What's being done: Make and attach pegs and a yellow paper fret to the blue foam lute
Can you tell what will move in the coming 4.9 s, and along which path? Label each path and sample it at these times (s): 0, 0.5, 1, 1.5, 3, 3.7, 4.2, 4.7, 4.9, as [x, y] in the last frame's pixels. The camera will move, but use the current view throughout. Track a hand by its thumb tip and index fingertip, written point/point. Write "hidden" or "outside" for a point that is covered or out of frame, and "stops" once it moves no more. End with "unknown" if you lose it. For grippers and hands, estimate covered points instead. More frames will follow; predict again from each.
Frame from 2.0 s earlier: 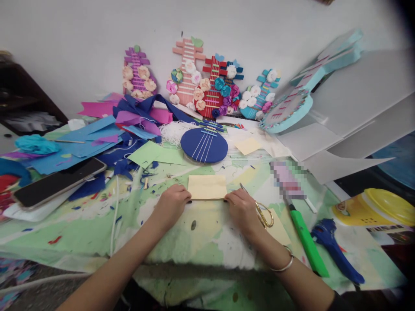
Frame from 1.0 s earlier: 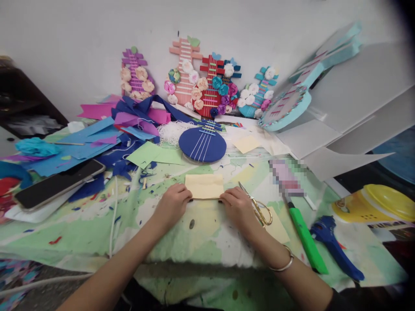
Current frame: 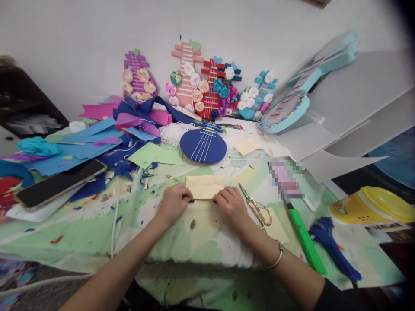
left hand: [187, 197]/[193, 200] [187, 197]/[192, 200] [188, 197]/[192, 201] [195, 198]/[196, 202] [197, 199]/[186, 191] [197, 198]/[188, 197] unknown
right hand: [217, 198]/[216, 203] [217, 199]/[215, 204] [215, 198]/[215, 202] [216, 198]/[215, 205] [213, 200]/[223, 190] [223, 199]/[219, 203] stops

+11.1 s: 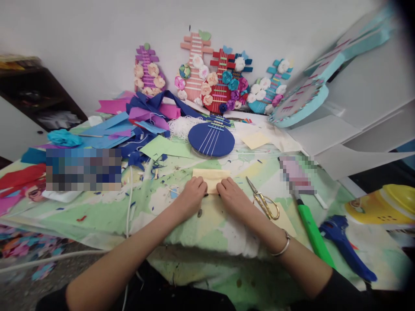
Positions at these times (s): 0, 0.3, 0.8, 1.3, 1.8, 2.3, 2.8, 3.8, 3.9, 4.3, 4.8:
right hand: [222, 190]/[221, 195] [222, 191]/[219, 195] [218, 192]/[216, 196] [219, 192]/[218, 197] [218, 192]/[216, 196] [217, 190]/[217, 194] [218, 190]/[217, 194] [229, 192]/[224, 197] [229, 192]/[224, 196] [228, 192]/[224, 197] [231, 195]/[226, 196]

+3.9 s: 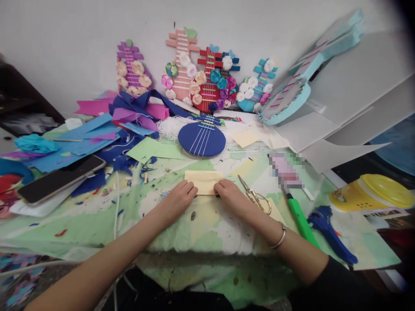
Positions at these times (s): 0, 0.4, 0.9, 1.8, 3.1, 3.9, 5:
left hand: [194, 195]/[193, 199] [193, 193]/[192, 197] [191, 192]/[192, 196] [196, 196]/[197, 197] [188, 194]/[190, 197] [186, 190]/[188, 192] [195, 197]/[200, 199]
right hand: [222, 191]/[217, 196] [221, 192]/[217, 196] [224, 194]/[219, 196] [223, 192]/[218, 195] [219, 191]/[217, 195] [223, 190]/[218, 192] [220, 186]/[216, 188]

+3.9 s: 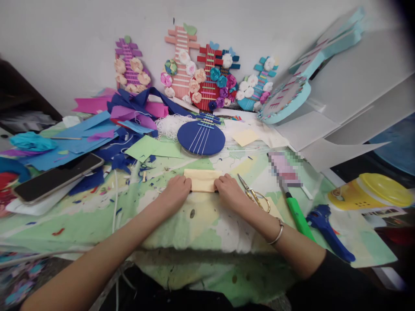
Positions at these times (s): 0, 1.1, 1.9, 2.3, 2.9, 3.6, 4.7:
left hand: [185, 188]/[187, 190] [194, 195]/[199, 198] [193, 197]/[196, 197] [195, 202]/[203, 192] [198, 204]/[204, 193] [195, 193]/[198, 193] [182, 190]/[188, 195]
right hand: [222, 189]/[217, 191] [220, 185]/[215, 187] [215, 191]/[211, 193] [215, 191]/[210, 194] stops

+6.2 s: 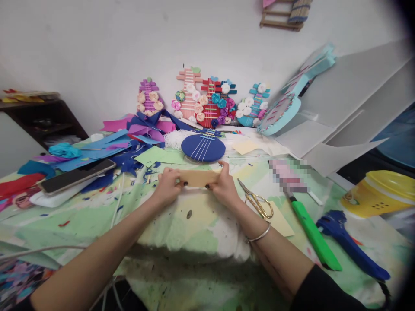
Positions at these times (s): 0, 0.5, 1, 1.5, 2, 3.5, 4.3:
pale yellow crepe paper sheet: [198, 178] [216, 155] [207, 156] [207, 156] [211, 157] stops
left hand: [183, 182]/[188, 180] [210, 161]/[210, 164] [203, 163]/[200, 165] [204, 164]/[199, 167] [202, 163]/[200, 164] [197, 160]/[198, 162] [199, 157]/[194, 161]
right hand: [211, 185]/[219, 163] [217, 168]/[228, 158] [209, 172]/[207, 174] [209, 172]/[206, 171] [213, 173]/[211, 173] [220, 171]/[220, 167] [218, 165]/[215, 162]

